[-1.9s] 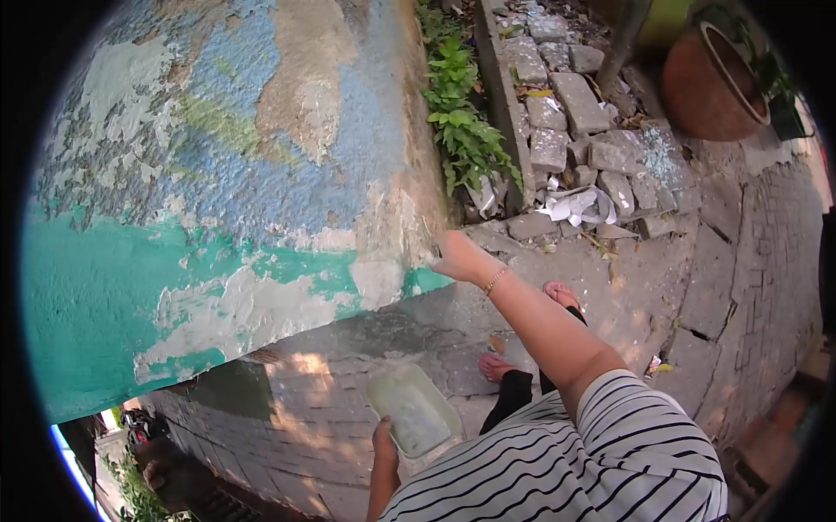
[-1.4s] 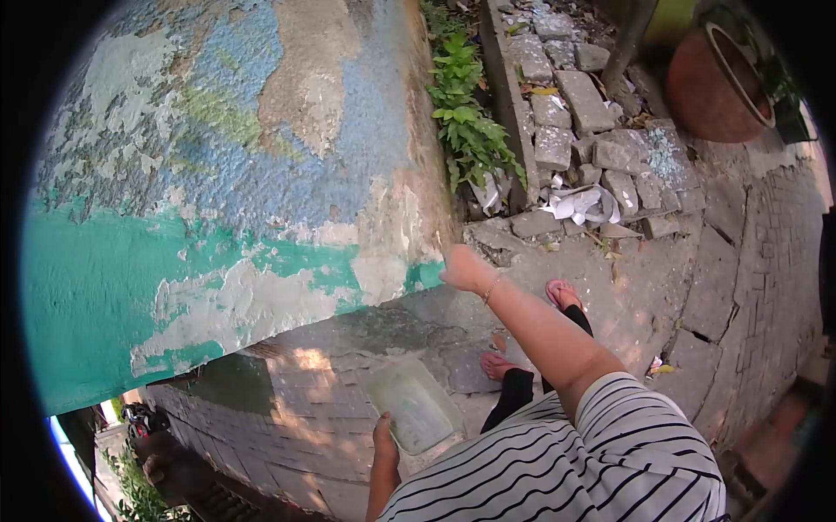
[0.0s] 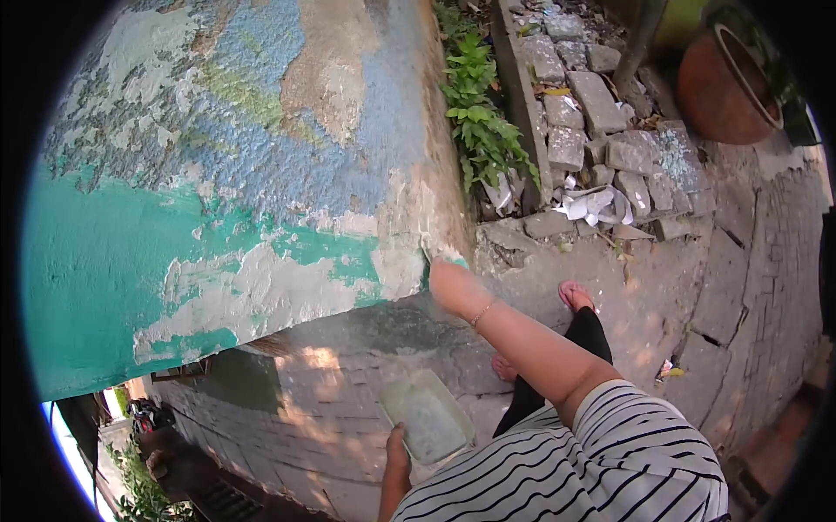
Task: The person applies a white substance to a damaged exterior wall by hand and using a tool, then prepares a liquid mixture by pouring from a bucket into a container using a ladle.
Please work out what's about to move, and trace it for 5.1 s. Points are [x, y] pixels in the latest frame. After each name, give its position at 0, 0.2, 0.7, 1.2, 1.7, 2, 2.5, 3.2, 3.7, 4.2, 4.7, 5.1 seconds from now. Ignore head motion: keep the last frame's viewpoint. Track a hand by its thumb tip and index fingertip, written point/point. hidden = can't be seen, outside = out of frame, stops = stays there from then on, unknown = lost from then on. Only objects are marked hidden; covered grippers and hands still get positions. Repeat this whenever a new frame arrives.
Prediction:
rectangular plastic tray: [427, 416] [428, 418] [432, 415] [451, 407] [484, 399] [489, 390] [488, 378] [536, 300] [578, 244] [524, 344] [449, 376] [415, 375]
flat scraper with red edge: [427, 257] [450, 251] [440, 250] [479, 256] [500, 260] [483, 267] [475, 277] [587, 217] [619, 142] [511, 397] [432, 498] [432, 509]
dark-handled putty knife: hidden hidden hidden [478, 269] [478, 269] [478, 269] [516, 256] [593, 230] [646, 158] [492, 391] [415, 426] [385, 419]
left hand: [400, 425]/[411, 420] [400, 426]/[411, 421] [406, 423]/[419, 419] [428, 414]/[440, 411] [461, 402]/[465, 404] [469, 394]/[475, 394] [470, 379]/[474, 384] [521, 316]/[515, 308] [555, 266]/[552, 269] [501, 374]/[508, 367] [416, 503]/[423, 504] [424, 514]/[422, 512]
right hand: [443, 281]/[442, 271] [450, 269]/[450, 260] [445, 261]/[447, 254] [542, 297]/[545, 293] [504, 278]/[498, 263] [483, 279]/[477, 267] [480, 288]/[477, 285] [591, 228]/[591, 231] [651, 179]/[628, 171] [556, 309]/[555, 284] [465, 362]/[462, 353] [424, 362]/[432, 350]

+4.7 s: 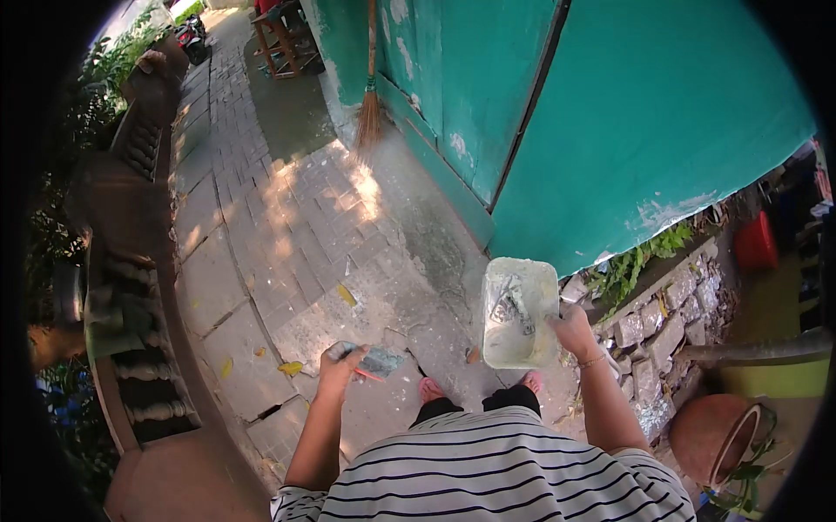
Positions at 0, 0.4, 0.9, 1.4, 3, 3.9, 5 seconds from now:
rectangular plastic tray: [520, 313] [496, 286] [420, 197] [401, 171] [312, 151] [275, 135] [256, 99]
flat scraper with red edge: [378, 363] [319, 368] [256, 324] hidden hidden hidden hidden
dark-handled putty knife: [512, 305] [485, 276] [403, 165] [380, 140] [298, 132] [264, 117] [249, 80]
left hand: [361, 350]/[360, 357] [308, 363]/[307, 359] [258, 326]/[261, 326] [209, 262]/[212, 262] [183, 164]/[181, 168] [254, 63]/[253, 66] [272, 48]/[273, 50]
right hand: [547, 319]/[546, 314] [522, 289]/[528, 291] [447, 201]/[454, 205] [417, 178]/[423, 188] [315, 153]/[318, 155] [270, 139]/[272, 144] [246, 103]/[241, 108]

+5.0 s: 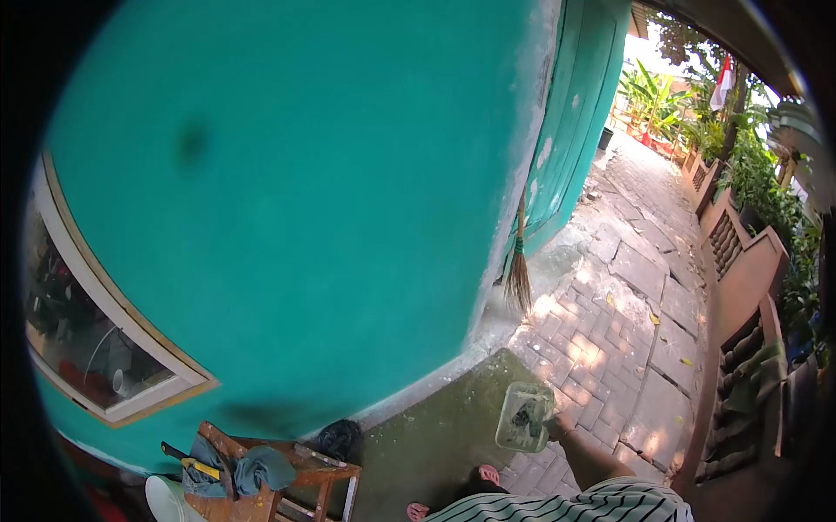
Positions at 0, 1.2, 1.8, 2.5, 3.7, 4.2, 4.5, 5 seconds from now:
rectangular plastic tray: [525, 418] outside outside outside outside stops
dark-handled putty knife: [525, 416] outside outside outside outside outside stops
tall wooden stool: [268, 480] [268, 480] [268, 480] [268, 480] [268, 480] [278, 481] [285, 474] [306, 466]
left hand: [352, 475]/[347, 480] outside outside outside outside outside/[338, 519] [361, 508]/[356, 506] [387, 486]/[378, 482]
right hand: [541, 424]/[549, 430] outside outside outside outside outside stops

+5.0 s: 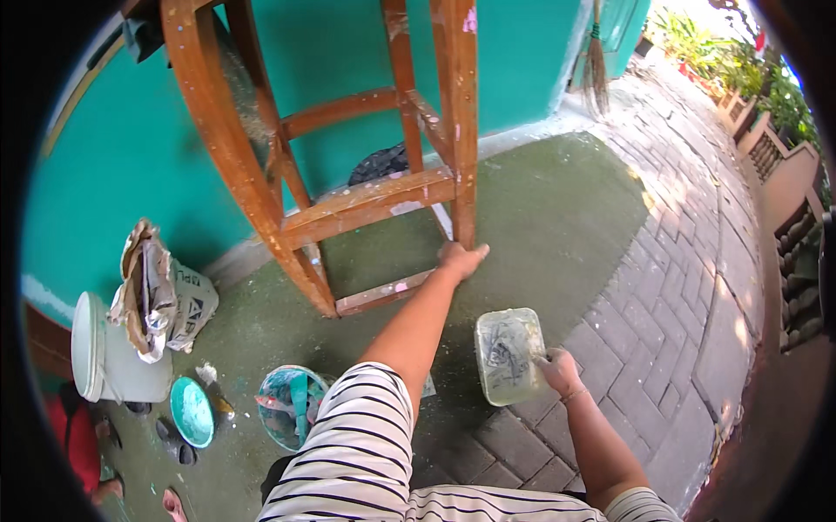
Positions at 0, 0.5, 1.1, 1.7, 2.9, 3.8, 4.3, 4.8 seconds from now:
rectangular plastic tray: [511, 356] [527, 353] [520, 355] [526, 356] [532, 353] stops
tall wooden stool: [346, 157] [374, 189] stops
large white bucket: [120, 352] [120, 352] [120, 352] [116, 352] [129, 366] [154, 390] stops
left hand: [484, 247]/[461, 251] [181, 298]/[174, 298] [111, 335]/[96, 356] [100, 345]/[87, 347] [106, 349]/[101, 360] [132, 388]/[137, 417] [144, 371]/[137, 378] [154, 377]/[148, 383]
right hand: [535, 358]/[540, 358] [570, 326]/[570, 330] [561, 332]/[564, 334] [564, 351]/[566, 352] [553, 368]/[556, 370] [553, 364]/[556, 363] [568, 369]/[570, 368] [567, 379]/[573, 379]

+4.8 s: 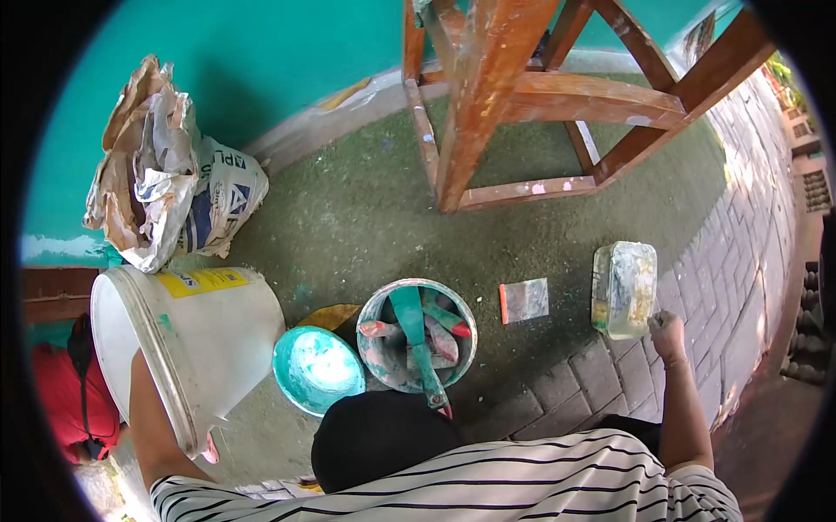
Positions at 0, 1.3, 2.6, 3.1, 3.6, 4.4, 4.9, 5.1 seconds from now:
rectangular plastic tray: [624, 290] [633, 292] [648, 310] [648, 310] [648, 310] [648, 310] [648, 310] [642, 301]
cream plastic water ladle: hidden [81, 363] [668, 262] [680, 258] [685, 255] [685, 265] [678, 248] [670, 244]
right hand: [651, 320]/[654, 321] [657, 284]/[659, 284] [605, 270]/[600, 269] [591, 297]/[583, 279] [603, 289]/[598, 271] [596, 279]/[594, 263] [598, 277]/[598, 258] [594, 297]/[590, 293]

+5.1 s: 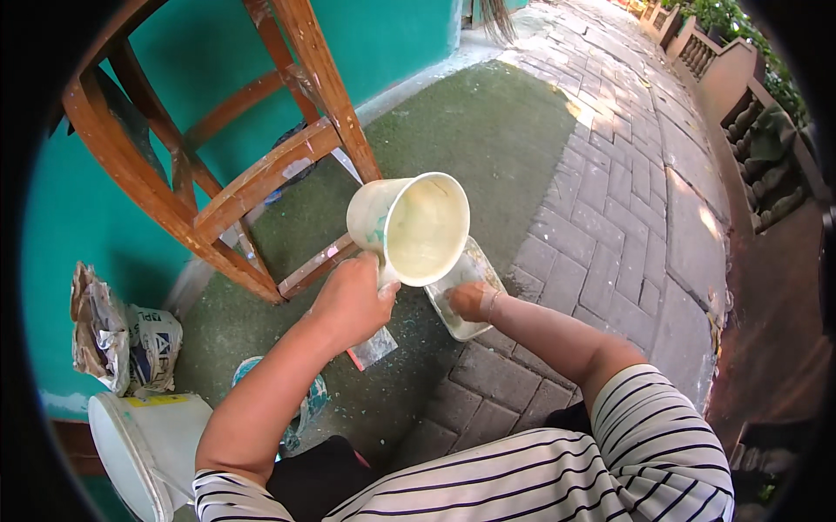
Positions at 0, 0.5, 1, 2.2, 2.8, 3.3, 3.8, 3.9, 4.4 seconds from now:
rectangular plastic tray: [465, 288] [463, 304] [461, 303] [473, 308] [473, 318] [482, 318] [484, 321] [484, 321] [477, 321]
cream plastic water ladle: [409, 227] [411, 227] [432, 238] [432, 252] [459, 254] [462, 261] [446, 257] [449, 256] [453, 258]
left hand: [392, 287]/[374, 270] [395, 288]/[374, 273] [411, 295]/[388, 286] [414, 305]/[391, 297] [433, 307]/[409, 299] [429, 314]/[408, 305] [417, 313]/[395, 308] [420, 312]/[398, 307] [425, 312]/[402, 306]
right hand: [458, 308]/[458, 306] [442, 340]/[445, 341] [447, 344]/[445, 339] [432, 334]/[445, 331] [475, 360]/[483, 346] [474, 371]/[466, 341] [481, 325]/[472, 310] [467, 313]/[461, 293] [447, 304]/[434, 287]

